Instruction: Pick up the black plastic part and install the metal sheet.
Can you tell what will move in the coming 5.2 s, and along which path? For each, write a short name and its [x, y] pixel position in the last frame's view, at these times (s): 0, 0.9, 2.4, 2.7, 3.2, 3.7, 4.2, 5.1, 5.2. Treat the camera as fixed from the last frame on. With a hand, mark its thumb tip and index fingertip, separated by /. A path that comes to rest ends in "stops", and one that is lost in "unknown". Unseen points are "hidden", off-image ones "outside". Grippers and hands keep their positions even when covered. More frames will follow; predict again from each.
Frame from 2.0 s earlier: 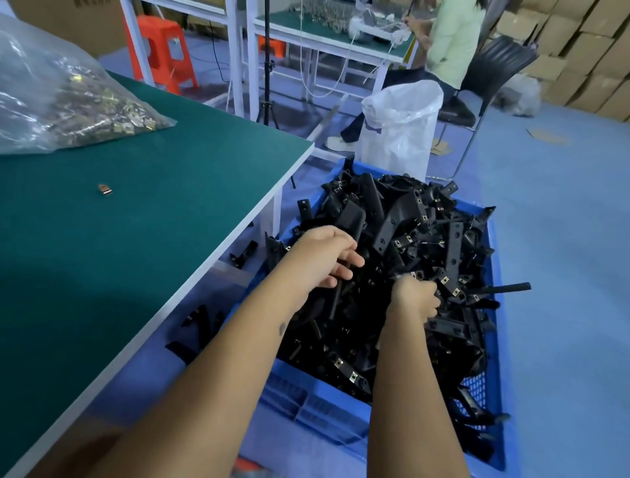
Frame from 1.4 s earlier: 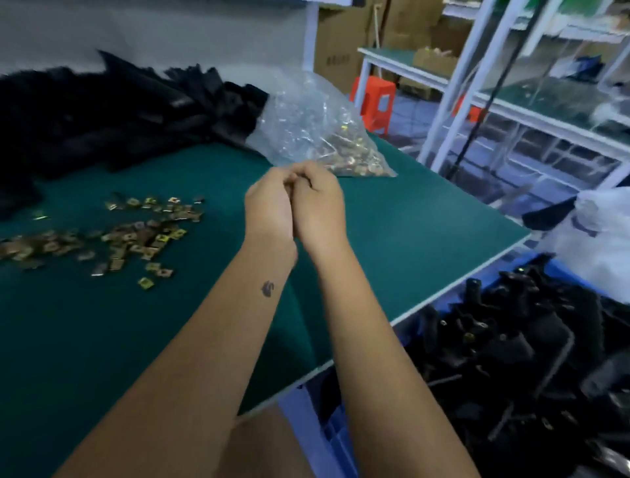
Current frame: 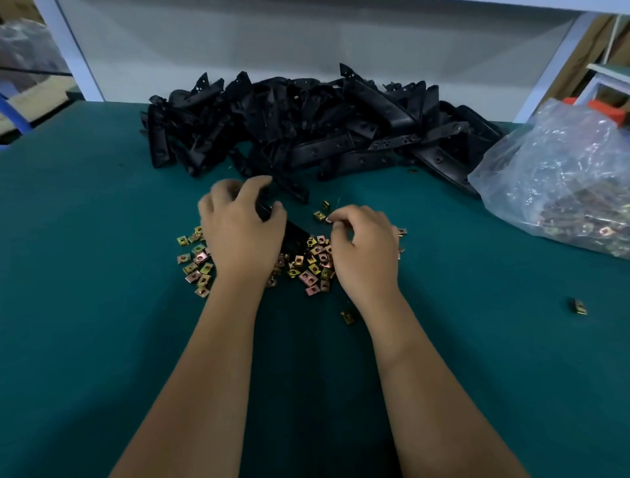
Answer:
black plastic bracket: [287, 232] [399, 227] [268, 201] [269, 202] [286, 197] [290, 199] [294, 199] [288, 195] [285, 194]
small brass metal clip: hidden hidden [371, 234] [358, 207] [349, 195] [345, 199] [345, 203] [337, 203] [334, 201]
left hand: [277, 198]/[268, 182] [376, 263]/[385, 277] [308, 214]/[293, 207] [304, 209]/[297, 193] [312, 205]/[307, 199] [314, 207]/[313, 198] [319, 209]/[319, 204] [330, 204]/[317, 195] [330, 199]/[315, 195]
right hand: [339, 218]/[326, 215] [441, 175]/[402, 180] [367, 229]/[359, 223] [359, 211]/[361, 207] [351, 203]/[351, 194] [346, 204]/[348, 198] [344, 210]/[351, 196] [327, 208]/[327, 209] [326, 205]/[324, 204]

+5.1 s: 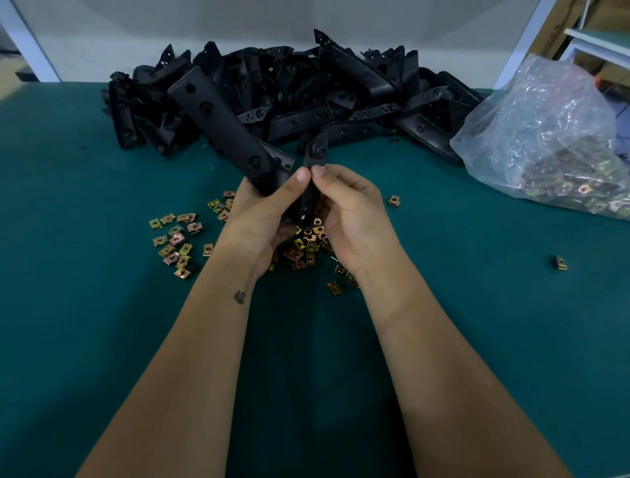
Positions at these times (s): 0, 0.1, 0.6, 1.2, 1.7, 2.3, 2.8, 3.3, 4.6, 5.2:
black plastic bracket: [264, 165] [260, 163] [183, 166] [228, 163] [242, 165] [249, 167] [249, 165] [247, 165] [270, 156] [271, 153]
small brass metal clip: [316, 169] [313, 168] [219, 136] [271, 138] [280, 148] [286, 151] [288, 151] [286, 149] [312, 152] [315, 150]
small brass metal clip: hidden hidden hidden hidden [303, 195] [319, 165] [307, 172] [305, 178] [305, 186] [311, 175]
left hand: [308, 170]/[296, 165] [308, 166]/[294, 165] [211, 149]/[216, 164] [262, 158]/[259, 164] [270, 166]/[273, 169] [275, 181]/[276, 173] [280, 176]/[283, 169] [279, 181]/[283, 168] [295, 180]/[289, 158] [296, 178]/[296, 155]
right hand: [307, 176]/[306, 176] [305, 173]/[302, 172] [326, 185]/[305, 173] [324, 193]/[306, 187] [311, 196]/[305, 189] [319, 177]/[316, 169] [304, 182]/[309, 166] [299, 185]/[300, 174] [300, 191]/[319, 174] [294, 190]/[305, 168]

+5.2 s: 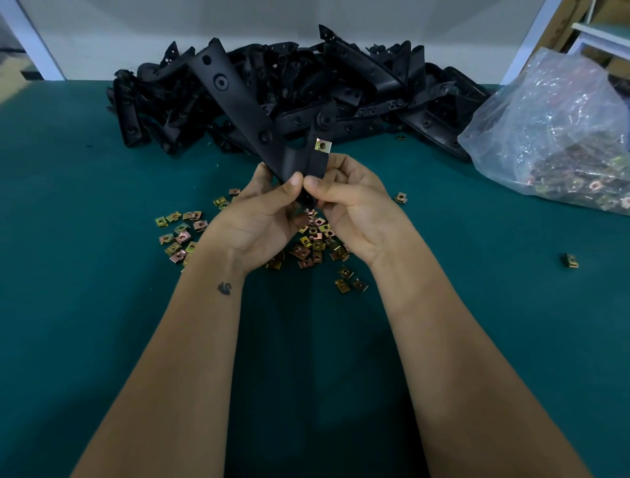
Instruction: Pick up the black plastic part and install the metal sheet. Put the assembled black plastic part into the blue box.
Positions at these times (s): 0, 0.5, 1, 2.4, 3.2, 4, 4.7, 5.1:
black plastic bracket: [278, 149] [280, 142] [465, 180] outside hidden hidden hidden hidden
black plastic bracket: [253, 141] [253, 141] [253, 141] [253, 141] [253, 141] [261, 142] [312, 155] [248, 151]
small brass metal clip: [323, 146] [323, 124] [545, 163] outside hidden hidden hidden hidden
small brass metal clip: [318, 171] [323, 161] [537, 210] hidden hidden hidden hidden hidden
left hand: [303, 175]/[303, 152] [304, 159]/[308, 149] [507, 207]/[485, 176] outside [333, 207]/[358, 213] [269, 191]/[279, 187] [289, 166]/[314, 157] [241, 172]/[236, 155]
right hand: [301, 186]/[312, 164] [335, 165]/[343, 124] [528, 201]/[593, 142] outside [394, 203]/[380, 204] [292, 155]/[280, 152] [376, 178]/[380, 138] [343, 191]/[335, 171]

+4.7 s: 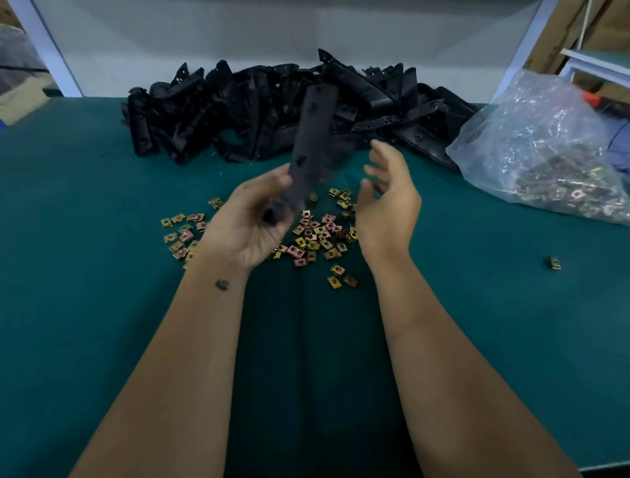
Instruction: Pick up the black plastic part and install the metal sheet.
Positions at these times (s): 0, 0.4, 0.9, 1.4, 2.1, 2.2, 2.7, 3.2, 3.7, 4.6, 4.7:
black plastic bracket: [308, 163] [250, 160] [249, 165] [254, 163] [290, 164] [291, 166] [288, 163] [272, 163] [280, 164] stops
small brass metal clip: hidden hidden [342, 205] [349, 183] [315, 178] [314, 181] [312, 177] [321, 174] [319, 177] [326, 168] [324, 168]
small brass metal clip: hidden hidden hidden hidden [309, 177] [308, 180] [306, 176] [274, 170] [278, 170] hidden hidden
left hand: [286, 170]/[308, 163] [242, 177]/[238, 162] [256, 176]/[246, 165] [274, 173]/[250, 161] [298, 188]/[314, 179] [301, 184]/[314, 181] [304, 183]/[312, 185] [270, 172]/[276, 173] [271, 173]/[283, 178] [308, 174]/[313, 170] [310, 174]/[315, 172]
right hand: [368, 184]/[371, 147] [338, 198]/[331, 179] [344, 207]/[340, 202] [345, 191]/[349, 172] [320, 184]/[326, 146] [320, 185]/[323, 149] [311, 186]/[311, 177] [321, 186]/[317, 165] [313, 186]/[316, 174] [327, 180]/[320, 164] [325, 180]/[317, 165]

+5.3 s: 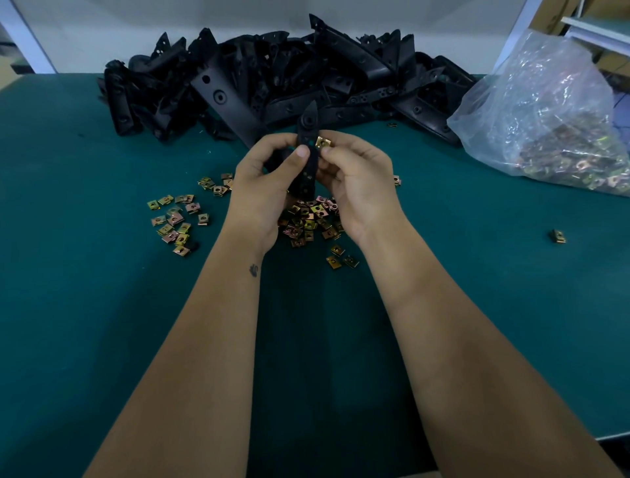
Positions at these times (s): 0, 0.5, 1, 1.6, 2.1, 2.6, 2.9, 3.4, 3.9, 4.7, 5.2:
black plastic bracket: [271, 136] [271, 136] [265, 134] [225, 143] [238, 142] [242, 142] [254, 146] [258, 144] [260, 142] [256, 136] [258, 135]
small brass metal clip: [323, 143] [316, 143] [312, 143] [238, 115] [265, 122] [273, 125] [283, 130] [285, 128] [289, 123] [289, 122] [299, 127]
small brass metal clip: hidden hidden hidden hidden [294, 184] [317, 166] [316, 152] [314, 146] [311, 145] [305, 158] [303, 160]
left hand: [305, 151]/[308, 146] [303, 153]/[310, 141] [302, 155]/[307, 144] [240, 134]/[245, 130] [262, 141]/[265, 133] [270, 142]/[272, 135] [277, 144]/[281, 139] [278, 142]/[285, 135] [281, 154]/[287, 129] [286, 157]/[288, 129] [296, 160]/[292, 134]
right hand: [320, 157]/[314, 142] [316, 146]/[311, 153] [316, 142]/[308, 149] [295, 206]/[284, 206] [298, 187]/[298, 180] [318, 164]/[317, 161] [316, 153]/[311, 150] [320, 144]/[314, 149] [319, 144]/[307, 145] [311, 151]/[304, 162] [303, 160]/[305, 170]

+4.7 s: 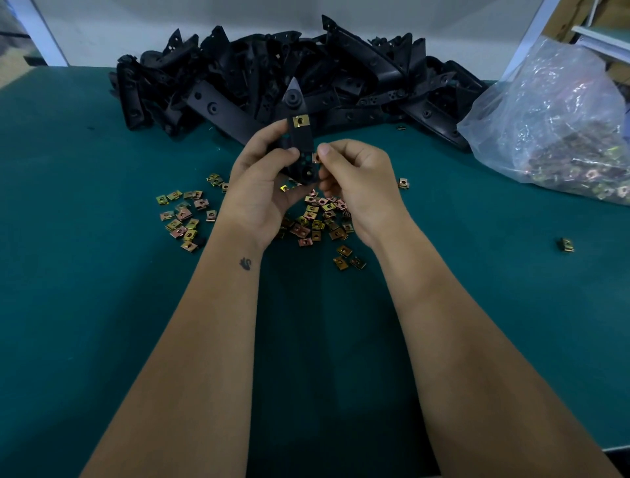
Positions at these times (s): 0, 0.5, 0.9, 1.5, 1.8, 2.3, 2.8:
black plastic bracket: [268, 134] [270, 133] [267, 127] [292, 132] [408, 150] outside outside
small brass metal clip: [301, 121] [310, 127] [307, 112] [316, 97] [436, 106] outside outside
small brass metal clip: [316, 158] [313, 160] [324, 147] [341, 126] [460, 138] outside outside
left hand: [296, 156]/[300, 128] [306, 160]/[303, 133] [306, 150]/[303, 121] [277, 144]/[265, 124] [370, 157]/[375, 137] outside outside
right hand: [321, 151]/[315, 162] [313, 160]/[315, 169] [312, 145]/[312, 154] [333, 139]/[328, 136] [467, 144]/[449, 150] outside outside

